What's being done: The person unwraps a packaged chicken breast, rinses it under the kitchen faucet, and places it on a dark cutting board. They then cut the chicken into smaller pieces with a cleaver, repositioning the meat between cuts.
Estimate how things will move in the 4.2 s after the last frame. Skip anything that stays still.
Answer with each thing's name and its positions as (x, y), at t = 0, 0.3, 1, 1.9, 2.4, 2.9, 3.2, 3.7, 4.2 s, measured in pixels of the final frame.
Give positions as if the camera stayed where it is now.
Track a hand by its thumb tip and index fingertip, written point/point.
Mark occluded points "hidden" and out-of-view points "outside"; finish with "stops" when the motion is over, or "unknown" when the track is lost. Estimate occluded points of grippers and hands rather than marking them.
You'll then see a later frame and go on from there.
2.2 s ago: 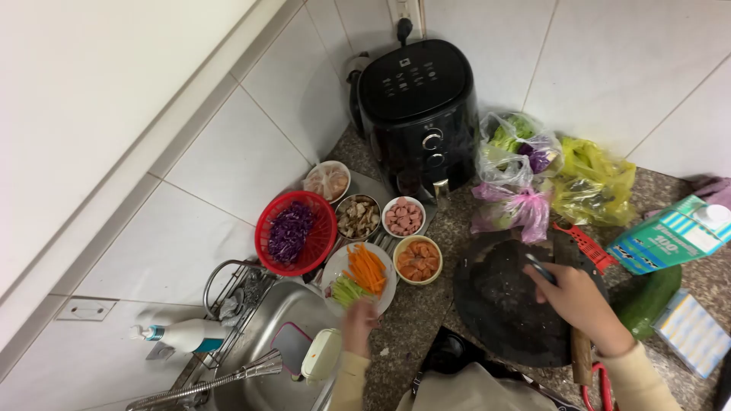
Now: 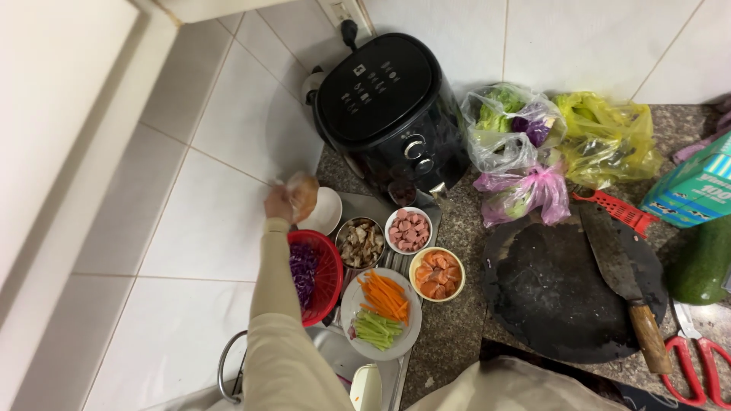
raw chicken breast: (303, 196) (300, 199) (520, 306) (555, 308) (532, 309) (532, 309) (532, 309) (532, 309) (539, 302)
clear plastic bag: (299, 195) (294, 197) (513, 302) (545, 306) (527, 312) (527, 312) (527, 312) (539, 306) (543, 299)
pair of black chopsticks: hidden hidden (599, 312) outside (387, 347) (343, 311) (345, 296) (350, 329) (350, 329)
left hand: (286, 193)/(285, 193) (270, 195)/(272, 189) (485, 287)/(489, 276) (544, 323)/(537, 300) (410, 337)/(420, 329) (352, 329)/(336, 321) (350, 315)/(340, 304) (403, 306)/(401, 308) (548, 322)/(539, 316)

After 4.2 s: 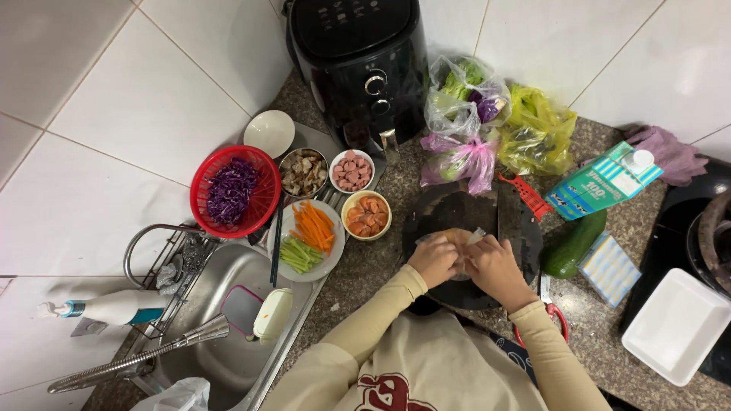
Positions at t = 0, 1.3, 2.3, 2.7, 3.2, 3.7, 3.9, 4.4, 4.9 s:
raw chicken breast: (455, 245) (464, 251) (463, 255) (467, 255) (460, 254) (462, 257) (459, 253) (468, 247) (461, 255)
clear plastic bag: (459, 248) (466, 255) (466, 254) (479, 256) (462, 260) (464, 262) (461, 258) (471, 249) (470, 254)
left hand: (457, 268)/(451, 263) (443, 254)/(449, 245) (439, 256)/(436, 251) (445, 266)/(458, 251) (445, 293)/(440, 285) (451, 312)/(450, 306) (441, 290)/(444, 286) (435, 258)/(447, 232) (431, 260)/(423, 249)
right hand: (468, 265)/(468, 255) (485, 260)/(489, 253) (491, 259)/(491, 247) (533, 274)/(529, 252) (478, 305)/(469, 289) (473, 298)/(463, 291) (466, 297)/(459, 283) (451, 294)/(451, 262) (504, 274)/(507, 265)

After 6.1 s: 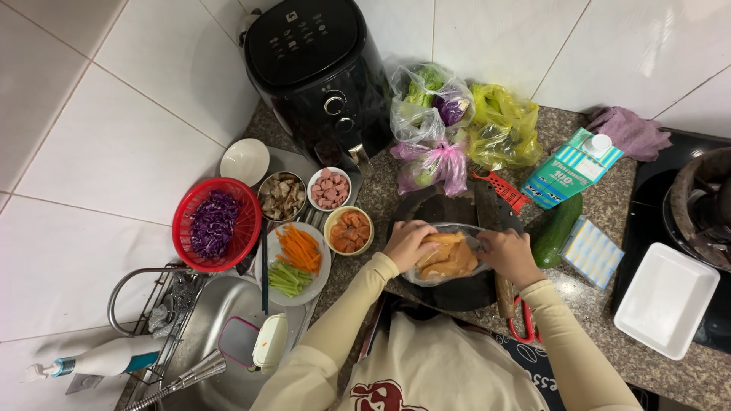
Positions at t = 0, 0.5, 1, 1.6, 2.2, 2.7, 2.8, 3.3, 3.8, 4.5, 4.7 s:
raw chicken breast: (447, 256) (447, 239) (444, 229) (450, 235) (520, 352) (452, 274) (442, 263) (405, 219) (376, 206) (431, 231) (426, 225)
clear plastic bag: (445, 255) (415, 257) (415, 257) (415, 257) (415, 257) (415, 257) (415, 257) (415, 257) (430, 253) (509, 235) (488, 232)
small raw chicken piece: hidden hidden (406, 193) (401, 214) hidden hidden hidden (356, 225) (355, 209) (399, 219) (399, 213)
left hand: (436, 246)/(434, 235) (442, 233)/(443, 223) (400, 200)/(410, 192) (414, 232)/(413, 208) outside/(490, 299) unknown
right hand: (479, 257)/(479, 239) (447, 264)/(445, 239) (458, 242)/(456, 221) (459, 248)/(466, 234) (463, 307)/(472, 305) (495, 336)/(507, 321) (495, 318)/(509, 299) (422, 248)/(430, 217) (471, 233)/(468, 225) (546, 217)/(540, 208) (528, 206)/(515, 195)

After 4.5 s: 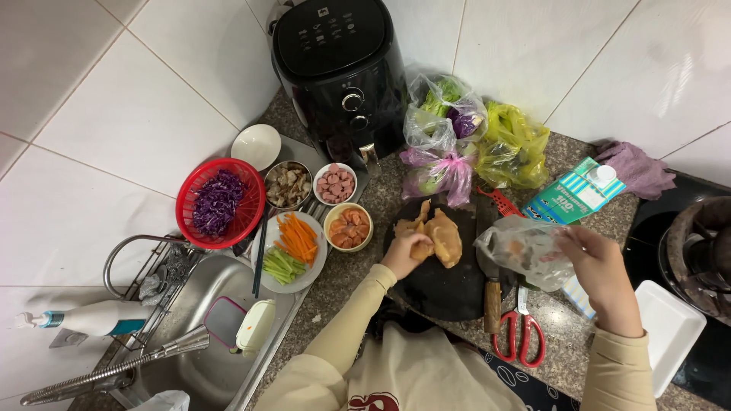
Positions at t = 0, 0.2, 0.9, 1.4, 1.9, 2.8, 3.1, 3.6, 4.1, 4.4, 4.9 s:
raw chicken breast: (441, 239) (438, 232) (380, 245) hidden hidden (432, 222) (435, 202) (258, 286) (237, 298) (246, 303) (251, 314)
clear plastic bag: (527, 251) (508, 245) (212, 367) outside outside hidden hidden hidden hidden hidden hidden
small raw chicken piece: (411, 223) (413, 216) (371, 217) stops
chrome faucet handle: hidden hidden outside outside outside outside outside (109, 366) (98, 389) stops
left hand: (424, 255)/(428, 241) (428, 246)/(423, 221) (279, 325)/(239, 300) outside outside (233, 366)/(224, 357) (218, 370)/(206, 374) (193, 348)/(157, 338) (230, 312)/(228, 306) (246, 300)/(246, 293) (231, 307)/(233, 298)
right hand: (560, 241)/(555, 232) (545, 228)/(533, 215) (258, 311)/(241, 280) outside outside (448, 207)/(454, 185) (464, 190)/(461, 170) (290, 270)/(286, 254) (242, 294)/(245, 273) (246, 284)/(260, 285) (244, 298)/(254, 297)

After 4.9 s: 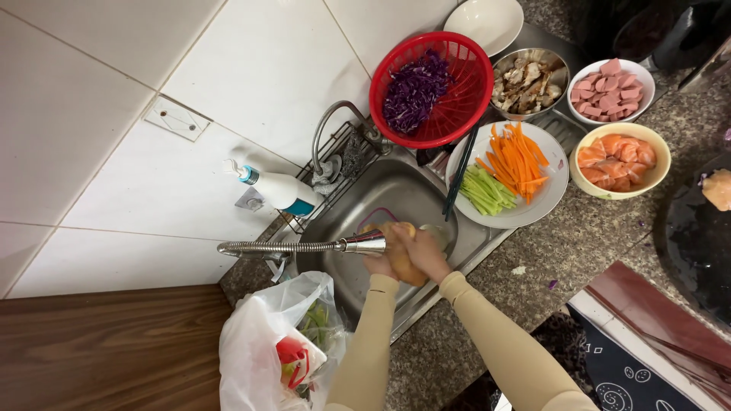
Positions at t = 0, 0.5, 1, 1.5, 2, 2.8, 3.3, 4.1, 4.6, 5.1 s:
raw chicken breast: (402, 252) (402, 245) (390, 252) (384, 231) (399, 252) (402, 254) (402, 249) (394, 240) (393, 250) (403, 250)
left hand: (375, 236)/(377, 228) (388, 246)/(377, 236) (373, 246)/(391, 233) (367, 239)/(385, 223) (379, 249)/(395, 235) (389, 255)/(386, 243) (389, 257)/(381, 238) (379, 249)/(385, 241) (379, 243)/(390, 234) (379, 244)/(383, 237)
right hand: (398, 233)/(404, 235) (401, 238)/(404, 229) (385, 256)/(380, 227) (385, 239)/(392, 213) (397, 221)/(400, 222) (405, 217)/(407, 225) (410, 220)/(404, 223) (401, 215)/(395, 215) (389, 231)/(402, 228) (401, 229)/(403, 224)

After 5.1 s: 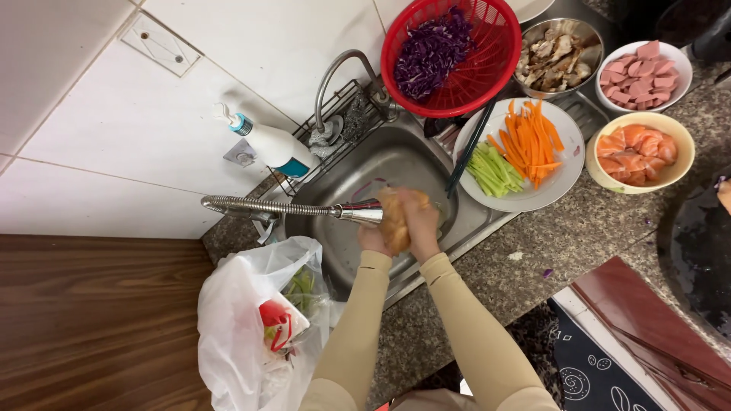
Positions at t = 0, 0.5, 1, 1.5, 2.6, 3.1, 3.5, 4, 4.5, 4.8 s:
raw chicken breast: (397, 219) (395, 207) (396, 197) (414, 205) (395, 207) (408, 218) (416, 184) (380, 178) (377, 183) (368, 189)
left hand: (371, 212)/(376, 206) (374, 207)/(371, 199) (382, 209)/(384, 201) (374, 208)/(391, 193) (374, 203)/(380, 193) (395, 215)/(384, 205) (402, 195)/(398, 185) (372, 172)/(365, 169) (367, 162)/(363, 157) (366, 167)/(358, 157)
right hand: (397, 198)/(399, 193) (386, 204)/(392, 191) (403, 198)/(401, 194) (384, 216)/(382, 190) (401, 216)/(414, 197) (416, 202)/(427, 198) (413, 183)/(428, 166) (384, 173)/(392, 161) (431, 172)/(402, 163) (412, 210)/(414, 185)

